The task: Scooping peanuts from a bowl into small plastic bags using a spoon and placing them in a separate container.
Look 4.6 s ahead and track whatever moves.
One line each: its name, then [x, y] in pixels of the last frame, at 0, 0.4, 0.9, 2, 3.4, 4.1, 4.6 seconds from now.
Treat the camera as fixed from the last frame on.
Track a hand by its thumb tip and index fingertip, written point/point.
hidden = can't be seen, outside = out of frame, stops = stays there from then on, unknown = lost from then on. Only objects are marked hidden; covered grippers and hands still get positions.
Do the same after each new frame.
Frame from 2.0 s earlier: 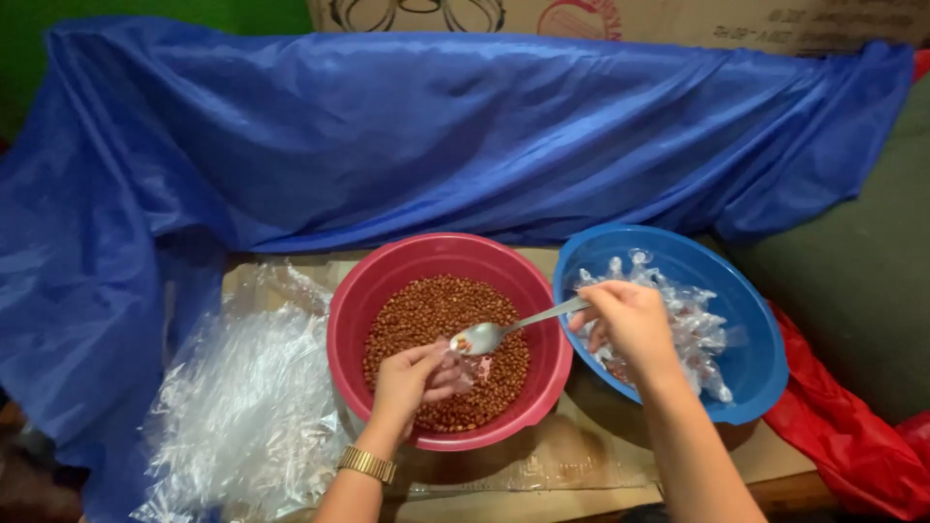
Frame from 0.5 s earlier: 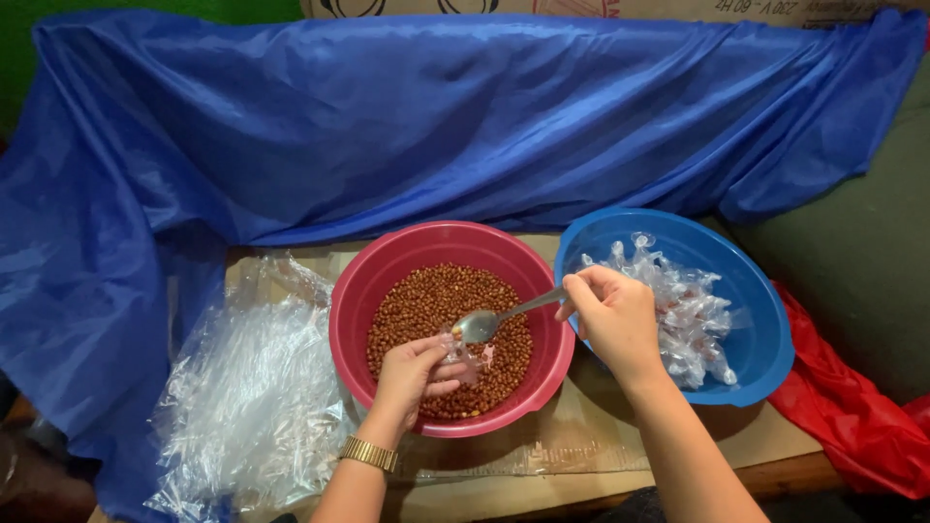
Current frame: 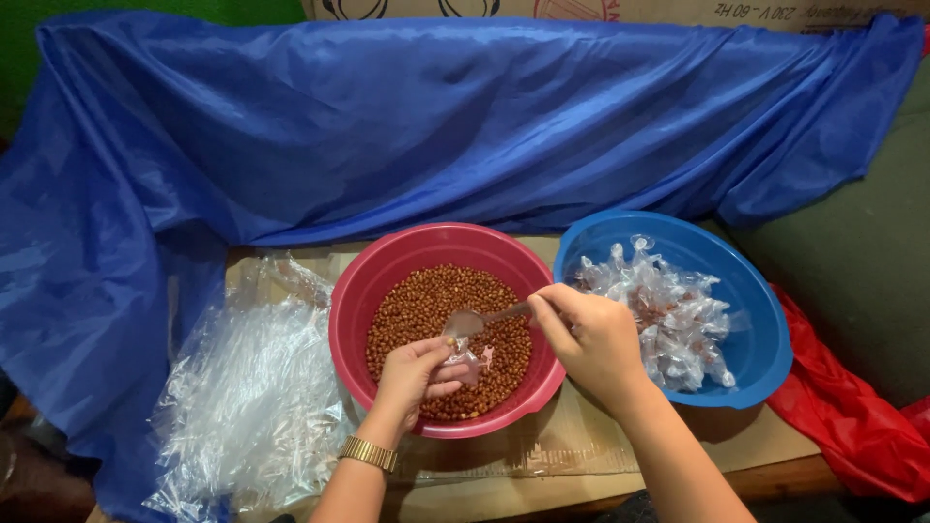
metal spoon: [497, 315] [537, 341] [514, 355] [487, 307] [499, 384] [471, 366] [471, 366]
small clear plastic bag: [461, 360] [454, 349] [449, 332] [458, 353] [454, 339] [465, 344] [474, 345]
left hand: [449, 349]/[453, 337] [447, 343]/[454, 336] [443, 326]/[444, 321] [461, 346]/[459, 330] [456, 336]/[453, 320] [472, 360]/[464, 326] [501, 377]/[498, 352]
right hand: [536, 302]/[532, 314] [559, 307]/[559, 322] [565, 320]/[562, 325] [582, 275]/[567, 285] [530, 363]/[541, 364] [477, 329]/[477, 325] [472, 321]/[462, 318]

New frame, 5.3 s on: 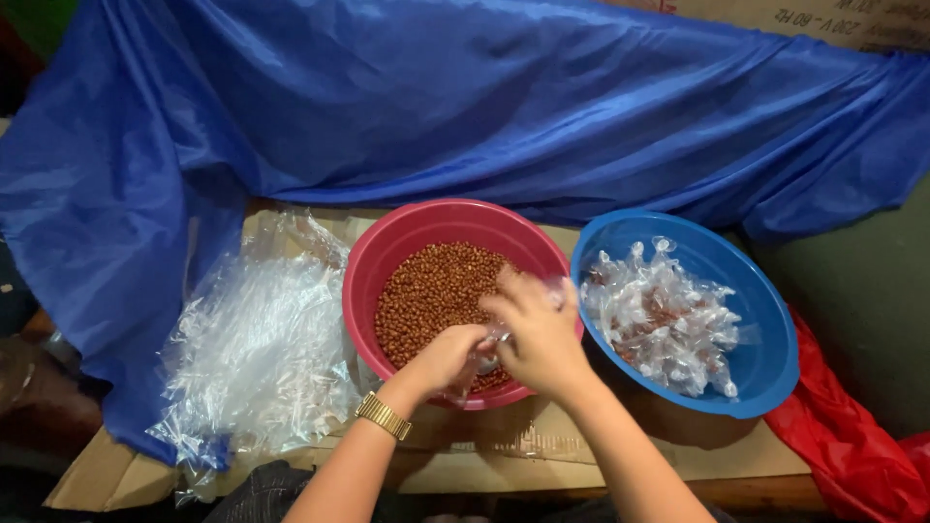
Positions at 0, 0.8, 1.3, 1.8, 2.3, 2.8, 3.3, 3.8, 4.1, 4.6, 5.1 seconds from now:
small clear plastic bag: [491, 340] [495, 312] [489, 369] [486, 341] [477, 331] [499, 305] [489, 333] [488, 338] [498, 335] [688, 284] hidden
left hand: [487, 357]/[491, 349] [480, 302]/[485, 295] [498, 379]/[500, 376] [491, 315]/[492, 305] [485, 310]/[498, 313] [501, 312]/[503, 308] [492, 316]/[498, 323] [507, 336]/[503, 318] [500, 348]/[500, 331] [335, 259]/[334, 244] [293, 368]/[312, 358]
right hand: [502, 342]/[482, 303] [469, 335]/[455, 339] [493, 353]/[490, 350] [494, 313]/[484, 309] [474, 318]/[489, 329] [501, 314]/[505, 309] [492, 324]/[490, 304] [496, 315]/[502, 313] [502, 322]/[508, 318] [696, 272]/[695, 266] [554, 333]/[559, 326]

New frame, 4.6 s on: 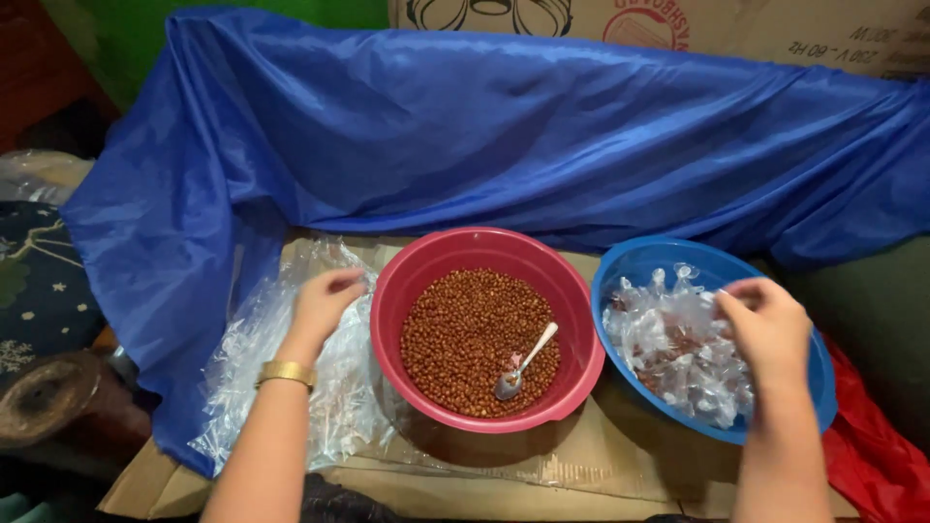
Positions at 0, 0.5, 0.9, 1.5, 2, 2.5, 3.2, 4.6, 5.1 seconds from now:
small clear plastic bag: hidden hidden hidden [445, 332] [505, 330] [506, 327] [490, 333] [473, 317] [467, 319]
left hand: [365, 286]/[364, 271] [322, 391]/[340, 381] [325, 362]/[341, 358] [454, 324]/[461, 322] [492, 334]/[501, 327] [490, 338]/[500, 325] [473, 335]/[488, 304] [463, 319]/[473, 297] [470, 316]/[470, 305]
right hand: [720, 301]/[719, 295] [576, 361]/[581, 353] [505, 441]/[507, 408] [504, 343]/[498, 327] [506, 348]/[523, 321] [512, 341]/[516, 330] [535, 351]/[525, 335] [542, 366]/[527, 349] [534, 350]/[527, 351]

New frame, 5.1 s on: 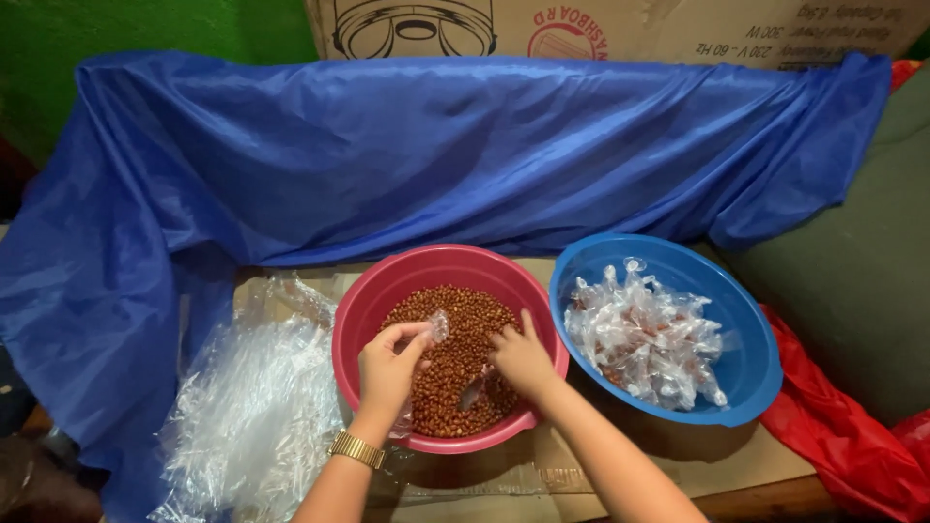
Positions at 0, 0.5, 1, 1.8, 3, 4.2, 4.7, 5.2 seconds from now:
metal spoon: [487, 373] [493, 301] [498, 355] [503, 370] [484, 327] [511, 316] [509, 402] [501, 410]
small clear plastic bag: [427, 338] [409, 373] [409, 367] [417, 367] [422, 373] [448, 377] [464, 371] [463, 366]
left hand: [429, 336]/[428, 325] [402, 332]/[400, 323] [404, 333]/[401, 324] [417, 342]/[415, 333] [432, 352]/[431, 343] [457, 369]/[450, 348] [464, 359]/[463, 341] [464, 358]/[462, 340]
right hand: [501, 358]/[495, 360] [508, 318]/[495, 302] [516, 349]/[502, 351] [501, 361]/[509, 363] [504, 321]/[523, 325] [528, 310]/[541, 308] [528, 380]/[531, 384] [508, 397]/[520, 394]

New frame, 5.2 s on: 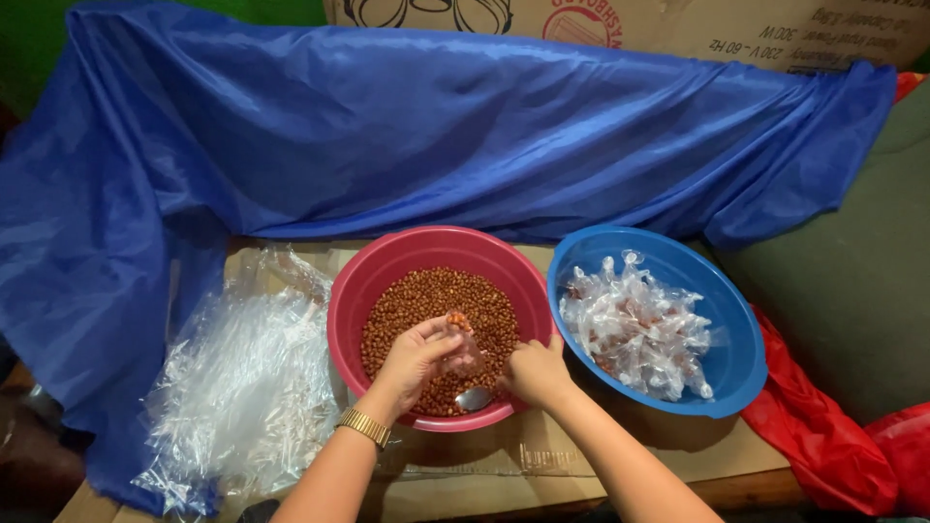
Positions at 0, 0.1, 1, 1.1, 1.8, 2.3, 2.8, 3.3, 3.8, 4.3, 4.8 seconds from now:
metal spoon: [494, 391] [491, 389] [489, 371] stops
small clear plastic bag: [459, 346] [460, 346] [463, 349] [463, 349] [459, 337] [488, 334] [480, 365] [493, 398] [472, 379] [474, 363] [492, 329]
left hand: [462, 338]/[459, 320] [464, 339]/[461, 320] [473, 357]/[475, 330] [472, 355]/[474, 328] [473, 371]/[444, 315] [481, 348]/[497, 362] [478, 369]/[468, 375] [488, 375]/[491, 371] [479, 346]/[488, 331] [476, 335]/[484, 348] [482, 345]/[488, 347]
right hand: [500, 379]/[512, 377] [498, 362]/[506, 361] [474, 352]/[468, 338] [476, 352]/[465, 334] [486, 322]/[483, 330] [548, 283]/[545, 288] [493, 368]/[488, 384] [466, 372]/[477, 382] [479, 340]/[492, 340] [462, 352]/[476, 356] [487, 348]/[495, 353]

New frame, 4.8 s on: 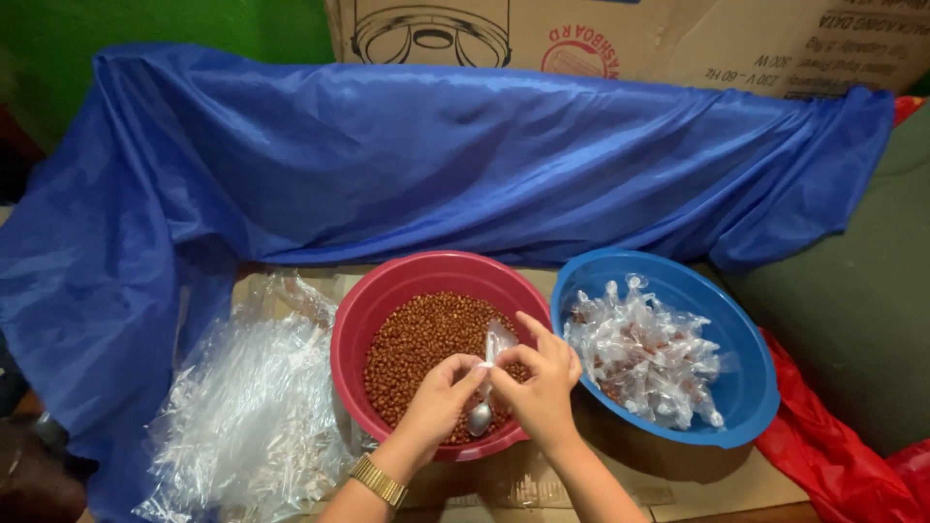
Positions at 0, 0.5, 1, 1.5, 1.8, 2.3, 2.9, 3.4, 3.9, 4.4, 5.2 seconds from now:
small clear plastic bag: [494, 353] [491, 348] [475, 360] [469, 353] [467, 357] [472, 364] [472, 357] [655, 312] hidden hidden hidden
left hand: [484, 369]/[490, 371] [483, 367]/[489, 370] [477, 367]/[494, 370] [477, 372]/[482, 373] [480, 373]/[483, 376] [468, 362]/[476, 367] [477, 367]/[481, 364] [275, 351]/[276, 349] [284, 407]/[272, 380] [298, 384]/[304, 362] [480, 387]/[483, 377]
right hand: [489, 373]/[497, 378] [489, 370]/[493, 374] [498, 369]/[494, 375] [484, 374]/[477, 377] [484, 371]/[477, 369] [479, 372]/[475, 378] [484, 366]/[483, 363] [663, 311]/[663, 310] [683, 318]/[708, 316] [627, 320]/[642, 306] [463, 410]/[471, 399]

